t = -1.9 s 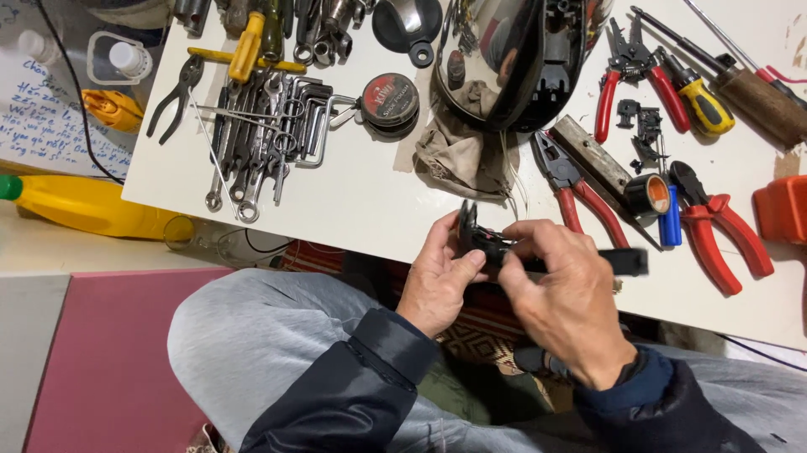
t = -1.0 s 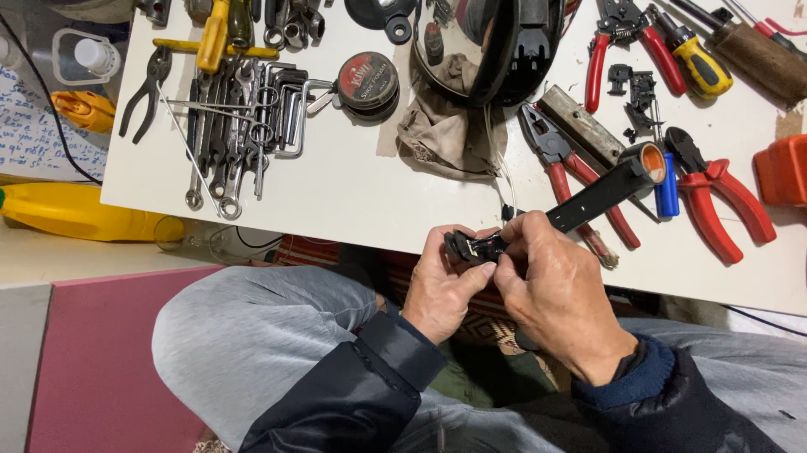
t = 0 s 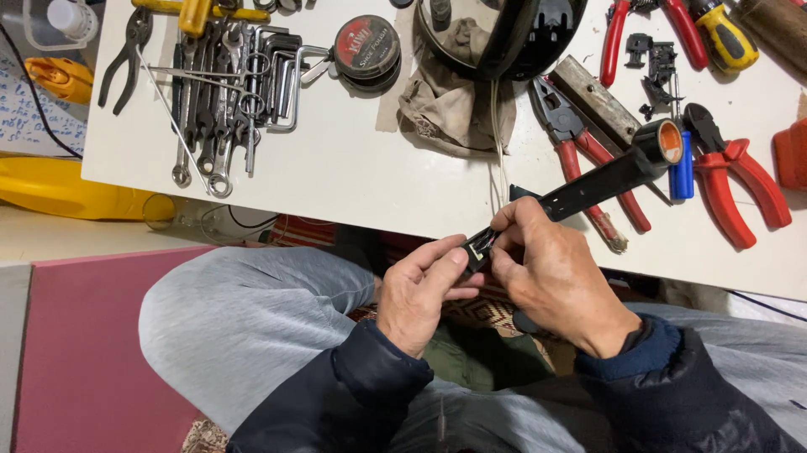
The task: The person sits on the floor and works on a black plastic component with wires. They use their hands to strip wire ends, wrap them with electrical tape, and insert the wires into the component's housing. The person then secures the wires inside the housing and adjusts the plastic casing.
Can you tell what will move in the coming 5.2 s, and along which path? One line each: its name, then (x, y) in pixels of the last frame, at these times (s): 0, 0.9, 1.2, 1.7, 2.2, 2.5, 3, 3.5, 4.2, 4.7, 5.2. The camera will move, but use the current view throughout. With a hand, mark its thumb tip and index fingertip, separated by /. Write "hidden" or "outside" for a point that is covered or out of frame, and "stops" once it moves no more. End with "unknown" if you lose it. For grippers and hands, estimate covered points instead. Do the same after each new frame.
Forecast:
curved black plastic kettle handle: (565, 201) (552, 196) (556, 195) (537, 189) (537, 188) (535, 185) (533, 182) (538, 182) (518, 179) (534, 186) (539, 187)
left hand: (459, 257)/(464, 239) (458, 267)/(473, 244) (462, 264)/(471, 243) (482, 280)/(485, 234) (486, 281)/(485, 234) (485, 281)/(485, 234) (485, 280)/(487, 237) (486, 286)/(487, 241) (494, 285)/(489, 240) (495, 284)/(494, 246) (496, 286)/(494, 247)
right hand: (499, 256)/(498, 230) (511, 252)/(509, 236) (499, 251)/(498, 243) (506, 249)/(503, 241) (507, 252)/(500, 240) (506, 252)/(495, 236) (508, 251)/(494, 238) (517, 254)/(502, 241) (511, 255)/(497, 237) (511, 260)/(505, 246) (514, 254)/(507, 245)

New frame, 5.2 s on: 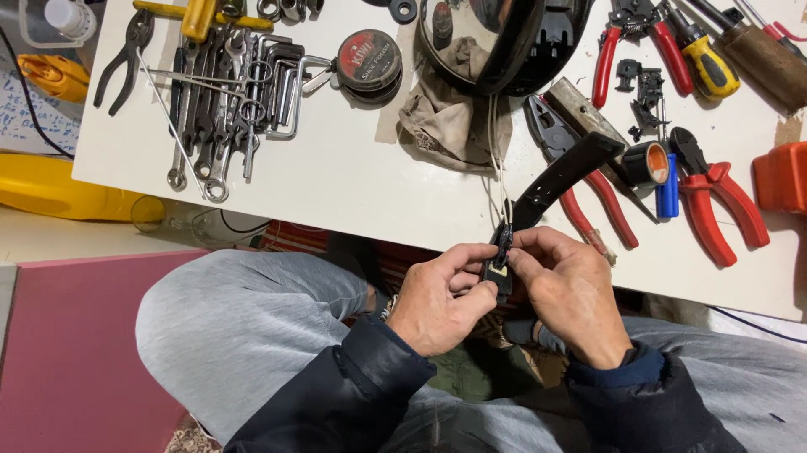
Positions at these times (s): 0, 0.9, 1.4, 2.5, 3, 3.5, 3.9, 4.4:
curved black plastic kettle handle: (540, 195) (533, 195) (529, 193) (519, 191) (523, 192) (525, 189) (528, 188) (539, 188)
left hand: (496, 290)/(494, 252) (494, 293)/(493, 248) (499, 295)/(493, 250) (496, 297)/(490, 247) (494, 296)/(490, 249) (497, 293)/(489, 252) (503, 290)/(495, 251) (499, 254)/(491, 245)

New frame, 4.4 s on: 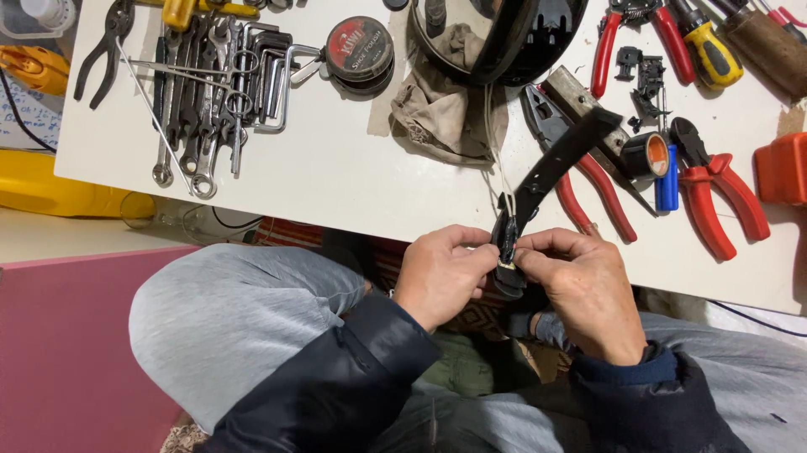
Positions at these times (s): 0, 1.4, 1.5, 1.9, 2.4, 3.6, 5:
curved black plastic kettle handle: (535, 186) (548, 209) (546, 206) (552, 196) (553, 185) (544, 159) (544, 158)
pair of white wires: (496, 161) (506, 168) (502, 166) (506, 171) (509, 163) (511, 149) (515, 152)
left hand: (494, 253)/(486, 244) (523, 252)/(510, 237) (524, 251)/(513, 234) (525, 250)/(516, 235) (532, 240)/(520, 224) (506, 216)/(521, 205) (491, 220)/(505, 204)
right hand: (515, 258)/(512, 250) (526, 260)/(548, 231) (529, 259)/(550, 232) (531, 258)/(547, 230) (535, 249)/(548, 217) (543, 227)/(541, 202) (534, 232)/(544, 225)

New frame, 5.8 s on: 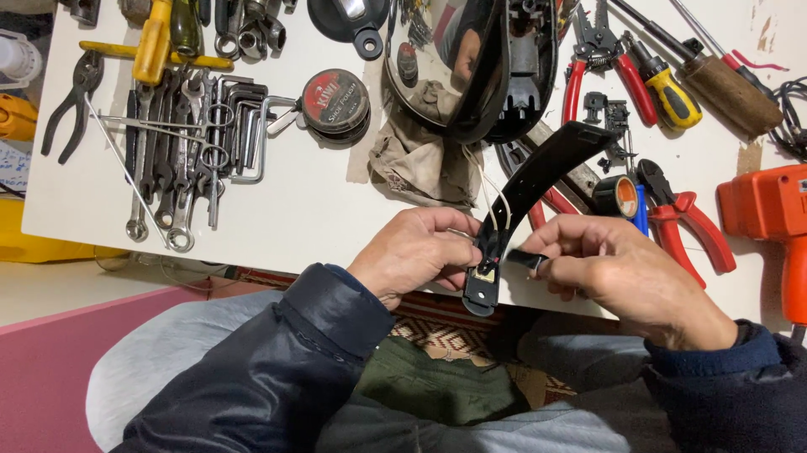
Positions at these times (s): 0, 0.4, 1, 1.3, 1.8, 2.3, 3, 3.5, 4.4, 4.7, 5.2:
curved black plastic kettle handle: (520, 196) (519, 201) (525, 204) (528, 201) (512, 204) (511, 214) (506, 208) (514, 205) (525, 194) (531, 195) (540, 194)
pair of white wires: (493, 193) (493, 191) (495, 193) (497, 192) (479, 197) (473, 201) (475, 196) (482, 193) (502, 187) (509, 187) (517, 182)
strip of black electrical tape: (525, 259) (510, 263) (506, 260) (509, 256) hidden hidden hidden hidden (537, 240) stops
left hand: (470, 255)/(483, 238) (473, 256)/(486, 236) (474, 258)/(489, 238) (476, 265)/(491, 237) (476, 280)/(495, 242) (474, 285)/(493, 253) (473, 278)/(488, 250) (480, 279)/(490, 251) (463, 265)/(498, 265) (477, 266)/(504, 259) (512, 271)/(511, 265)
right hand: (557, 277)/(524, 261) (524, 265)/(516, 277) (512, 265)/(508, 272) (514, 266)/(504, 259) (514, 268)/(511, 271) (510, 275)/(498, 266) (511, 267)/(507, 261) (526, 262)/(522, 255) (546, 256)/(534, 242) (536, 264)/(525, 250) (541, 262)/(528, 246)

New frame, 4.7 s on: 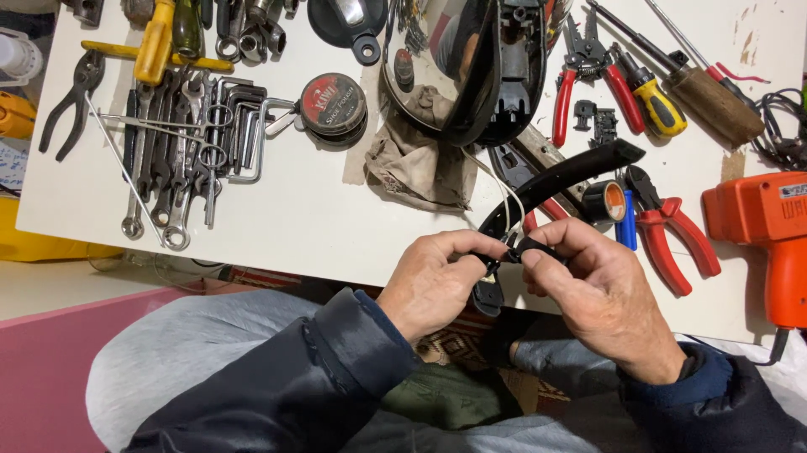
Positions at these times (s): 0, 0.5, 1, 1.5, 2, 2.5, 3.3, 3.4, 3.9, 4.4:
curved black plastic kettle handle: (527, 198) (536, 196) (533, 196) (545, 206) stops
strip of black electrical tape: (530, 248) (531, 246) (524, 247) (518, 260) (521, 265) (521, 266) (517, 260) stops
left hand: (475, 267)/(501, 260) (509, 271)/(508, 266) (504, 270)/(500, 263) (508, 279)/(503, 270) (509, 281)/(503, 274) (505, 282)/(502, 273) (506, 281)/(502, 273) (504, 279)/(502, 274) (508, 282)/(503, 274) (502, 278)/(500, 272)
right hand: (532, 265)/(522, 251) (537, 263)/(524, 248) (546, 259)/(526, 241) (544, 268)/(515, 239) (541, 264)/(525, 247) (543, 259)/(533, 249) (538, 265)/(525, 255) (539, 264)/(522, 254) (537, 265)/(526, 255) (532, 263)/(518, 276)

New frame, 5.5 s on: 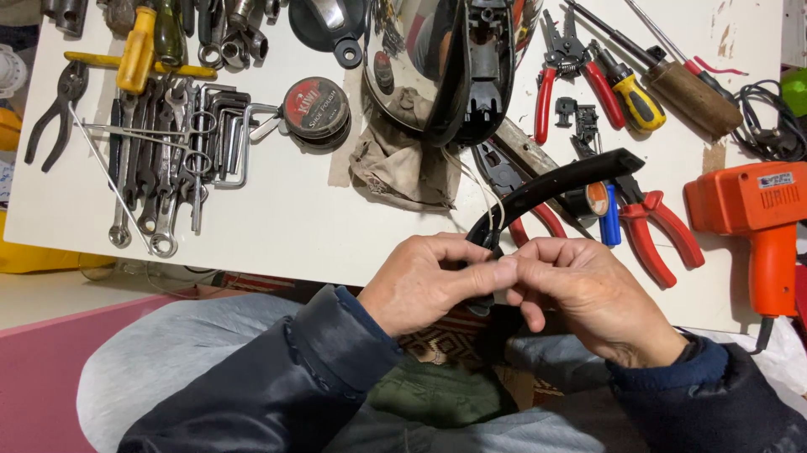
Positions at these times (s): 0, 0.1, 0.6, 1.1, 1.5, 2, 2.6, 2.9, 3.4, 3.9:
curved black plastic kettle handle: (525, 198) (522, 197) (510, 191) (508, 187) stops
left hand: (506, 273)/(493, 284) (499, 266)/(494, 278) (488, 254)/(495, 269) (487, 255)/(499, 265) (486, 255)/(498, 268) (485, 256)/(493, 272) (486, 255)/(495, 268) stops
right hand: (518, 265)/(508, 280) (507, 265)/(507, 284) (509, 263)/(502, 269) (507, 266)/(502, 257) (506, 273)/(501, 249) (504, 277)/(499, 244) (507, 277)/(498, 249) (507, 277)/(498, 250) (513, 275)/(503, 254) (515, 275)/(502, 250)

